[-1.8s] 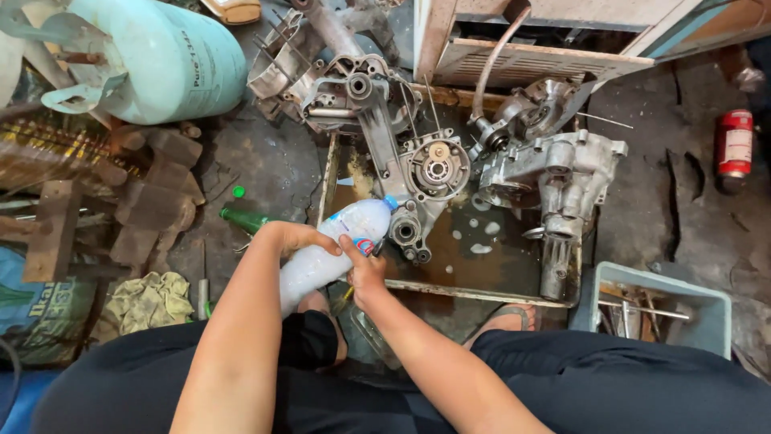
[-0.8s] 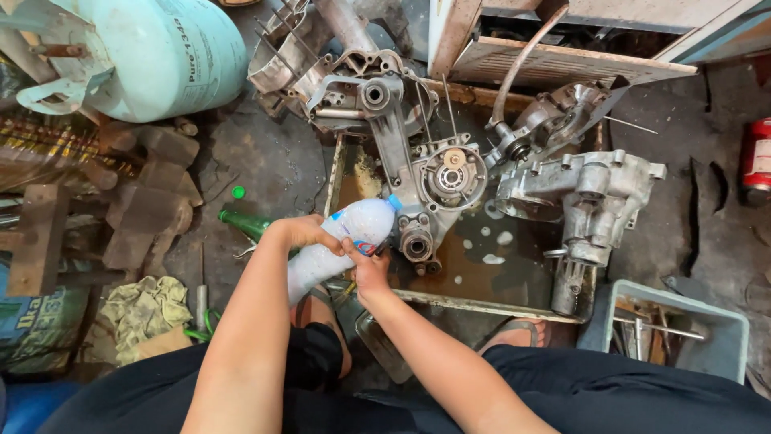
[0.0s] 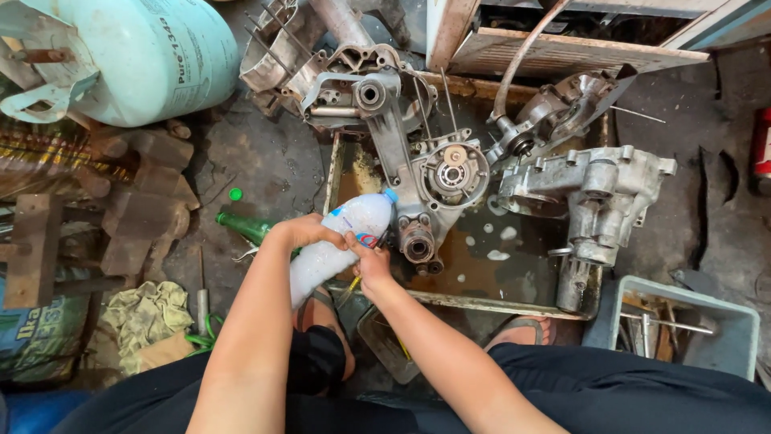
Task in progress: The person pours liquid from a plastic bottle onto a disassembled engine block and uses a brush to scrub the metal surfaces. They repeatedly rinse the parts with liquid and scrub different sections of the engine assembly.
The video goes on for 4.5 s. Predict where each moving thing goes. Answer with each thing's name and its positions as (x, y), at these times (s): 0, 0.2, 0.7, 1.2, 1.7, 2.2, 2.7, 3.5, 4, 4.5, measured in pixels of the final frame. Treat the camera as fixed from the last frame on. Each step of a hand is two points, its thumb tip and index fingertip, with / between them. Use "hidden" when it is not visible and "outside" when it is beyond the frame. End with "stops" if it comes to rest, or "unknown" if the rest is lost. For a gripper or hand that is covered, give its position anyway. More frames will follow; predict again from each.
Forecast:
clear plastic bottle with blue cap: (340, 242) (339, 244) (337, 246) (336, 243) (333, 240) (332, 235) (332, 229) (329, 211) (326, 205) (330, 220)
small brush with yellow and black handle: (354, 283) (355, 283) (355, 283) (357, 281) (356, 276) (359, 266) (360, 259) hidden hidden hidden
left hand: (339, 245)/(327, 233) (340, 247)/(327, 234) (338, 248)/(325, 238) (340, 246)/(326, 234) (343, 246)/(333, 235) (346, 236)/(336, 229) (346, 229)/(336, 222) (346, 211)/(338, 204) (344, 206)/(336, 198) (342, 220)/(333, 214)
right hand: (345, 234)/(357, 247) (344, 234)/(357, 247) (343, 234)/(358, 245) (344, 231)/(355, 243) (340, 228)/(349, 238) (336, 218)/(347, 228) (334, 210)/(348, 220) (329, 193)/(346, 202) (321, 186)/(342, 191) (330, 203)/(346, 209)

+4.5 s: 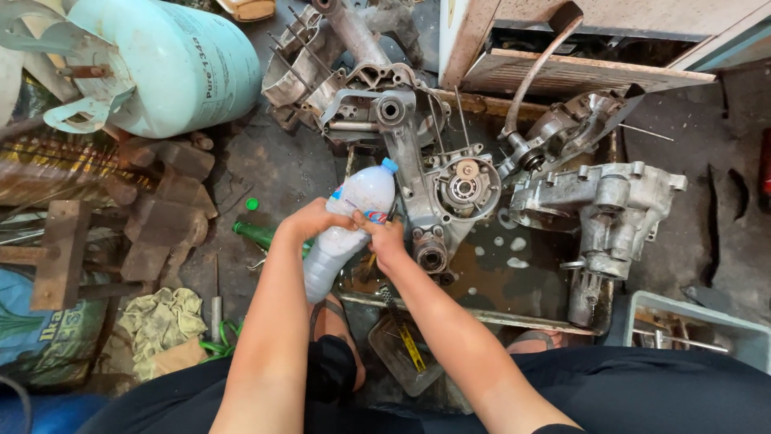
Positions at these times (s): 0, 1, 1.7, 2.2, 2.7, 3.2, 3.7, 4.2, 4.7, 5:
clear plastic bottle with blue cap: (346, 228) (352, 267) (346, 254) (347, 241) (348, 213) (349, 206) (352, 225) (349, 245) (349, 255) (312, 213)
small brush with yellow and black handle: hidden (359, 311) (363, 294) hidden hidden hidden hidden hidden hidden (373, 217)
left hand: (358, 228)/(348, 222) (350, 271)/(341, 257) (358, 261)/(350, 247) (360, 241)/(351, 233) (367, 214)/(358, 206) (365, 209)/(358, 199) (368, 222)/(361, 215) (365, 239)/(358, 230) (365, 254)/(354, 242) (326, 222)/(316, 191)
right hand: (347, 211)/(362, 218) (357, 262)/(367, 275) (354, 246)/(365, 254) (353, 220)/(367, 228) (350, 196)/(366, 199) (353, 193)/(366, 195) (353, 205)/(368, 213) (351, 222)/(365, 228) (354, 239)/(366, 244) (352, 206)/(340, 205)

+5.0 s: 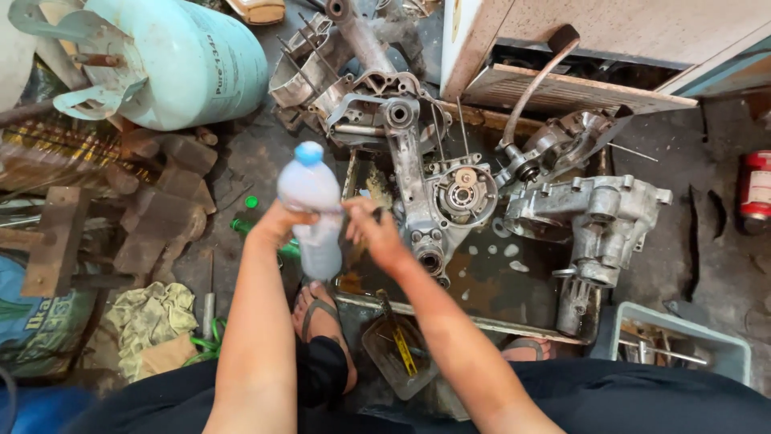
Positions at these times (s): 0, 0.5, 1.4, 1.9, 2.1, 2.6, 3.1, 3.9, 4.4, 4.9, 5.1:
clear plastic bottle with blue cap: (313, 211) (272, 173) stops
small brush with yellow and black handle: (375, 217) (412, 165) (420, 164) (418, 210) (423, 176) (411, 164) (414, 165) (424, 160) (433, 208) (419, 193) (424, 194)
left hand: (325, 222)/(317, 191) (289, 181)/(268, 174) (290, 186)/(248, 184) (399, 225)/(392, 221) (378, 187)/(376, 178) (390, 142)/(375, 112) (351, 196)/(351, 190) (355, 195)/(351, 194) (362, 197)/(357, 194) stops
right hand: (354, 205)/(342, 204) (410, 170)/(404, 154) (407, 167)/(406, 159) (413, 220)/(416, 219) (419, 187)/(417, 179) (413, 187)/(407, 169) (431, 193)/(424, 180) (428, 181)/(426, 170) (429, 213)/(426, 210) (412, 196)/(419, 194) (416, 192)/(420, 194)

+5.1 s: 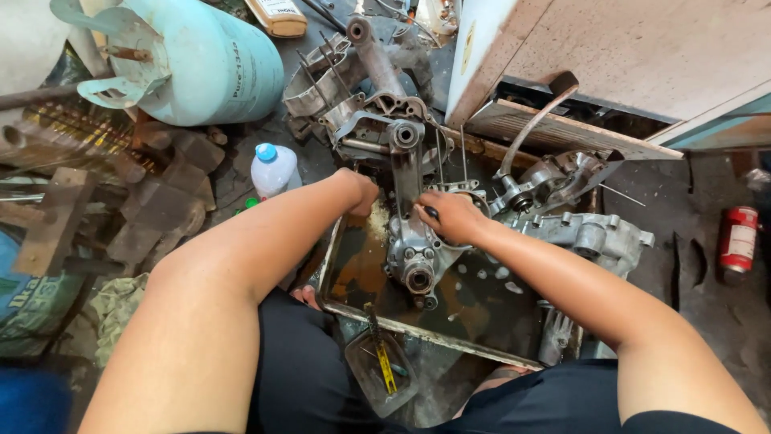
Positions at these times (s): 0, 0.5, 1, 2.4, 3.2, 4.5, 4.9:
small brush with yellow and black handle: (424, 209) (431, 208) (456, 225) (472, 234) (463, 234) (432, 177) (421, 223)
left hand: (367, 209)/(362, 206) (366, 210)/(360, 210) (365, 209)/(361, 208) (383, 211)/(381, 207) (385, 210)/(383, 205) (367, 209)/(367, 205) (366, 208)/(364, 204)
right hand: (417, 206)/(420, 208) (424, 206)/(423, 208) (447, 222)/(446, 225) (469, 240)/(464, 246) (457, 232)/(453, 232) (429, 188)/(425, 180) (415, 224)/(416, 225)

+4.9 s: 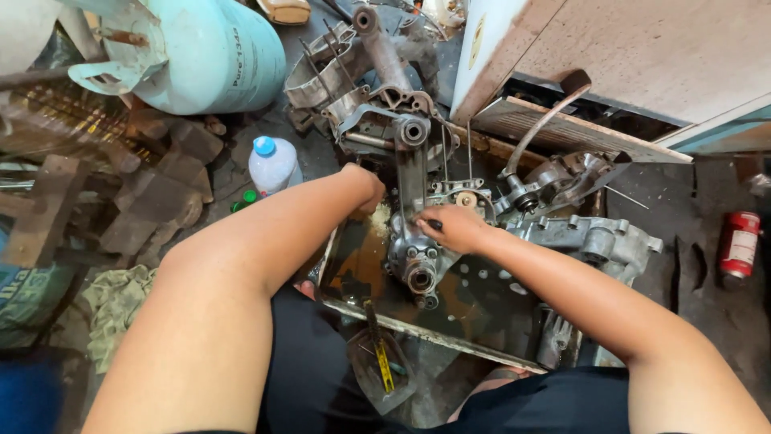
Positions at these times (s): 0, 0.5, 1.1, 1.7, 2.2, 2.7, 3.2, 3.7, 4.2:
small brush with yellow and black handle: (426, 222) (422, 195) (426, 203) (451, 202) (453, 255) (472, 258) (384, 225) (262, 214) (204, 166)
metal air blow gun with green coiled hose: hidden hidden hidden hidden hidden hidden (249, 282) (254, 266) (277, 273)
left hand: (369, 205)/(367, 200) (369, 205)/(369, 202) (369, 204)/(367, 201) (369, 200)/(368, 200) (373, 202)/(371, 199) (358, 210)/(355, 206) (370, 257)/(384, 209) (252, 226)/(253, 217) (200, 184)/(200, 175)
right hand: (420, 224)/(420, 224) (411, 191)/(414, 196) (416, 204)/(419, 211) (443, 208)/(441, 208) (446, 258)/(447, 253) (465, 259)/(469, 262) (378, 231)/(378, 230) (231, 273)/(252, 295) (262, 276)/(263, 270)

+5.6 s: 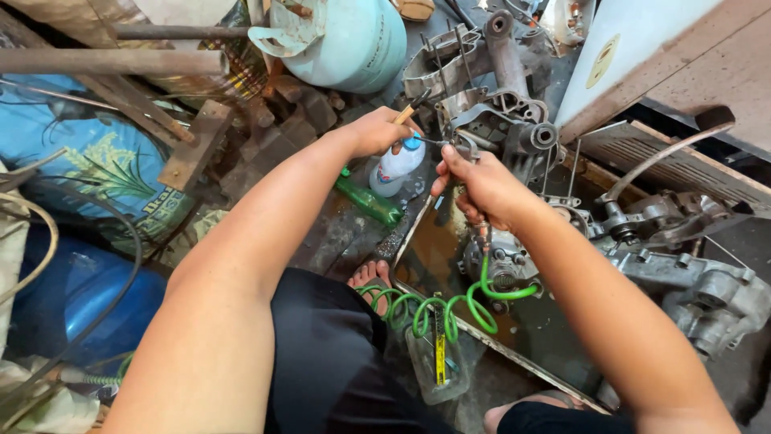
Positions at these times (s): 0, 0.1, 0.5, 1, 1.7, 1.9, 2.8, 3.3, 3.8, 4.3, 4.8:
small brush with yellow and black handle: (408, 110) (410, 110) (415, 113) (416, 112) (415, 109) (415, 109) (406, 107) (398, 107) (403, 105) (481, 75) (585, 231)
metal air blow gun with green coiled hose: (465, 163) (465, 163) (464, 159) (463, 158) (461, 152) (461, 151) (498, 156) (345, 242) (345, 214) (345, 214) hidden
left hand: (413, 135)/(419, 138) (413, 135)/(419, 139) (419, 137)/(423, 141) (419, 133)/(422, 138) (418, 131)/(422, 135) (415, 132)/(424, 132) (410, 139)/(412, 126) (410, 134)/(409, 132) (413, 133)/(410, 130) (492, 91)/(491, 93) (564, 264)/(567, 233)
right hand: (445, 144)/(441, 172) (445, 144)/(441, 172) (441, 143)/(441, 172) (439, 141)/(442, 172) (437, 136)/(439, 169) (438, 136)/(440, 169) (483, 138)/(463, 158) (337, 231)/(358, 244) (367, 271)/(368, 272) (538, 282)/(532, 263) (585, 231)/(587, 223)

